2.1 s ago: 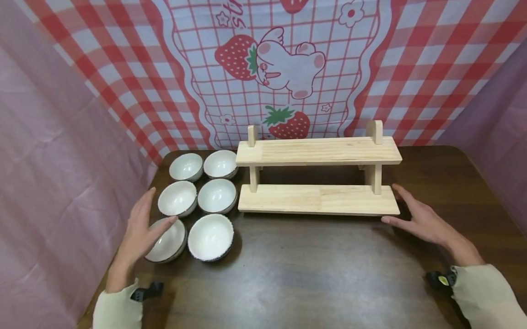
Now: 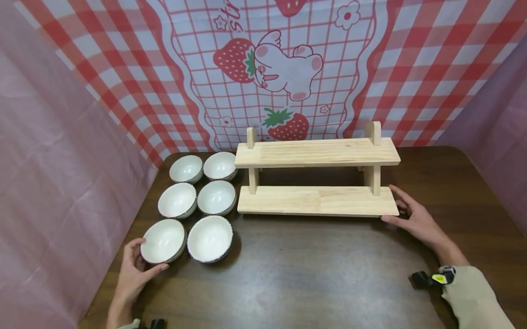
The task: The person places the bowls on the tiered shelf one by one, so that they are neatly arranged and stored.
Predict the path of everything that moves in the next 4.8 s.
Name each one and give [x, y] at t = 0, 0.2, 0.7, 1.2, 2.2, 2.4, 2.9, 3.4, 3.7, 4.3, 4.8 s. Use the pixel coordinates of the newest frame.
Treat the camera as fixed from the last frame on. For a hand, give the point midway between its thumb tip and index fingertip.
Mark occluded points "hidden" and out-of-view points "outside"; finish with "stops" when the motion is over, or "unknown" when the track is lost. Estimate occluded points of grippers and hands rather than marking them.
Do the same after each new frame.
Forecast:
white bowl with brown rim: [163, 241] [164, 241] [164, 241] [163, 242] [159, 240] [159, 237] [166, 223] [183, 205] [199, 195] [227, 172] [252, 156]
left hand: [162, 252] [163, 252] [163, 251] [162, 253] [157, 254] [157, 250] [162, 238] [178, 218] [193, 207] [221, 182] [245, 165]

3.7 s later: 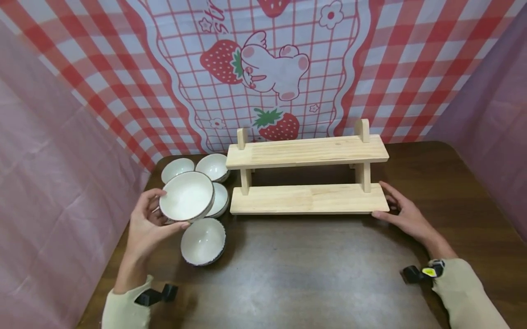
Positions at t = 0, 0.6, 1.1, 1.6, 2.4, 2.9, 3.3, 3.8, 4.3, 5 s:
white bowl with brown rim: [187, 197] [214, 174] [239, 157] [270, 141] [316, 133] [338, 133] [345, 131] [353, 133] stops
left hand: [183, 210] [211, 184] [234, 166] [265, 149] [312, 139] [334, 139] [341, 138] [350, 139] [352, 138] [352, 135]

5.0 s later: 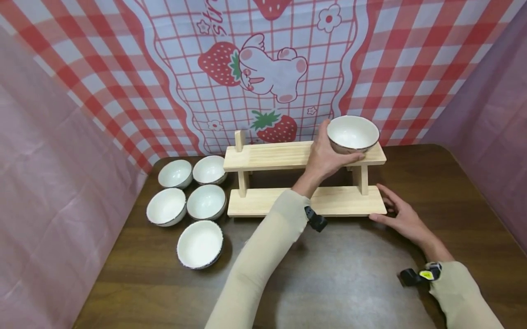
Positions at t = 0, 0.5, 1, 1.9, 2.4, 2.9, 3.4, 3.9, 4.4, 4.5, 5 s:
left hand: [350, 137] [348, 137] [330, 138] [296, 158] [272, 174] [243, 189] [211, 203] [183, 224] [183, 237] [184, 239] [195, 246]

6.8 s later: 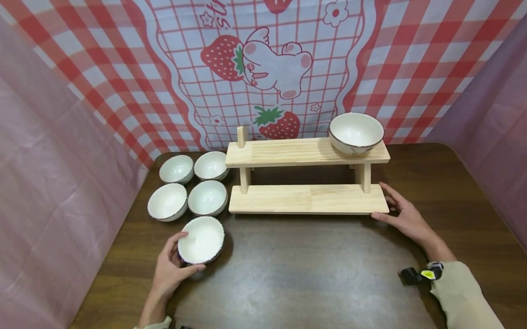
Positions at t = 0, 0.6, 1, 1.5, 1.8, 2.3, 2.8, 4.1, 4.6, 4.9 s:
white bowl with blue speckled rim: [201, 240] [202, 240] [204, 239] [205, 235] [203, 231] [204, 224] [207, 209] [234, 170] [251, 161] [261, 155]
left hand: [202, 249] [202, 249] [204, 248] [204, 244] [203, 241] [205, 234] [206, 219] [232, 177] [249, 168] [258, 163]

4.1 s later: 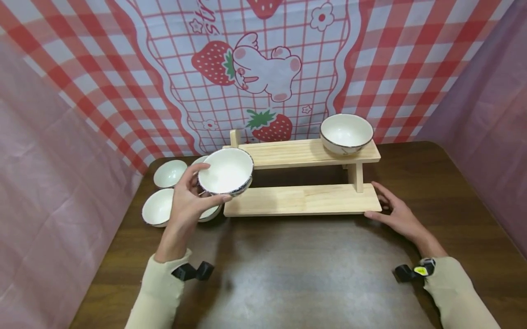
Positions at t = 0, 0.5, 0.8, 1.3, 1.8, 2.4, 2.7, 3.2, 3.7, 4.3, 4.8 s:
white bowl with blue speckled rim: [226, 173] [242, 163] [252, 158] [267, 149] [280, 144] [290, 137] stops
left hand: [224, 180] [242, 171] [251, 165] [266, 155] [279, 148] [290, 143] [292, 142] [294, 141] [294, 139] [293, 139] [287, 138]

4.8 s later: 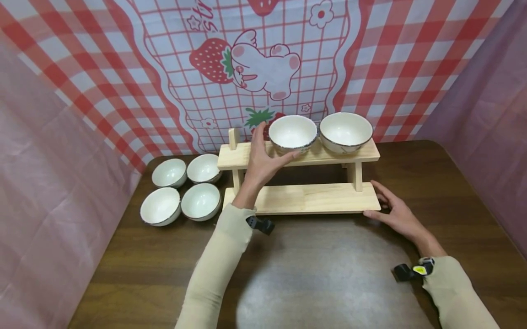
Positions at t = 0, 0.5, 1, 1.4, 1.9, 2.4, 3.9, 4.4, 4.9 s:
left hand: [286, 137] [278, 143] [261, 152] [247, 157] [221, 165] [193, 173] [151, 197] [156, 204] [162, 207]

